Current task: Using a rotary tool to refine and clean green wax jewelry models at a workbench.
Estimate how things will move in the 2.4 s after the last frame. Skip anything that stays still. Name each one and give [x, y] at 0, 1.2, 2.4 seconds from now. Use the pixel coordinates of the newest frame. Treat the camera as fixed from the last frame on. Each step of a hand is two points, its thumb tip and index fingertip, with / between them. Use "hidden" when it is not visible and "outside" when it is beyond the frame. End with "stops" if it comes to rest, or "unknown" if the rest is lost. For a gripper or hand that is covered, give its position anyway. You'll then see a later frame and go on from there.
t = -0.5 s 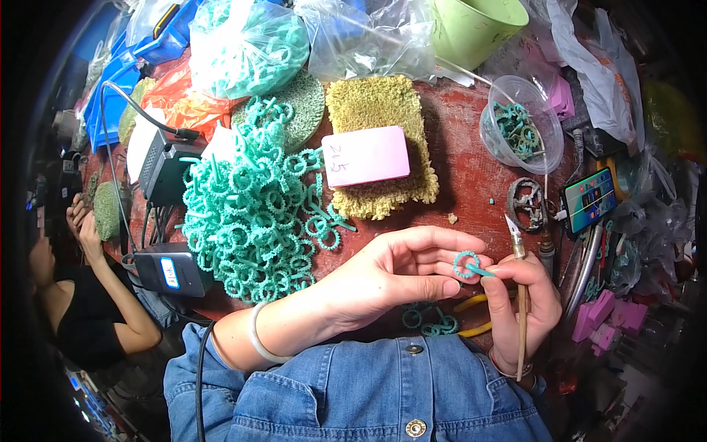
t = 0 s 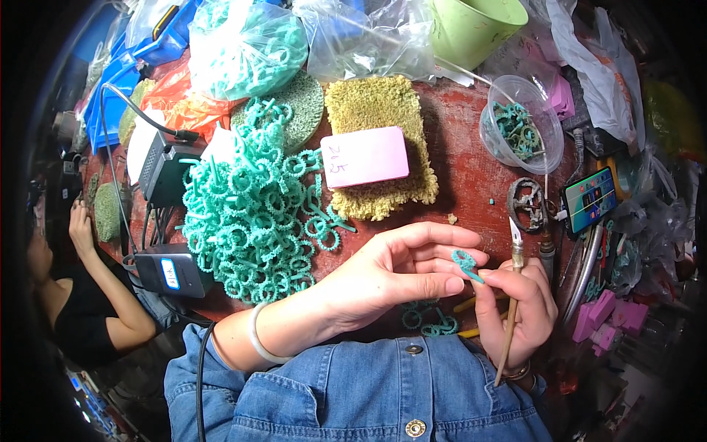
green wax ring model with stem: [465, 263] [457, 258] [466, 278]
wooden-handled carving knife: [513, 303] [486, 297] [532, 308]
left hand: [454, 286]/[474, 237] [448, 278]/[467, 232] [453, 277]/[478, 258]
right hand: [475, 281]/[490, 271] [466, 295]/[472, 269] [478, 296]/[511, 273]

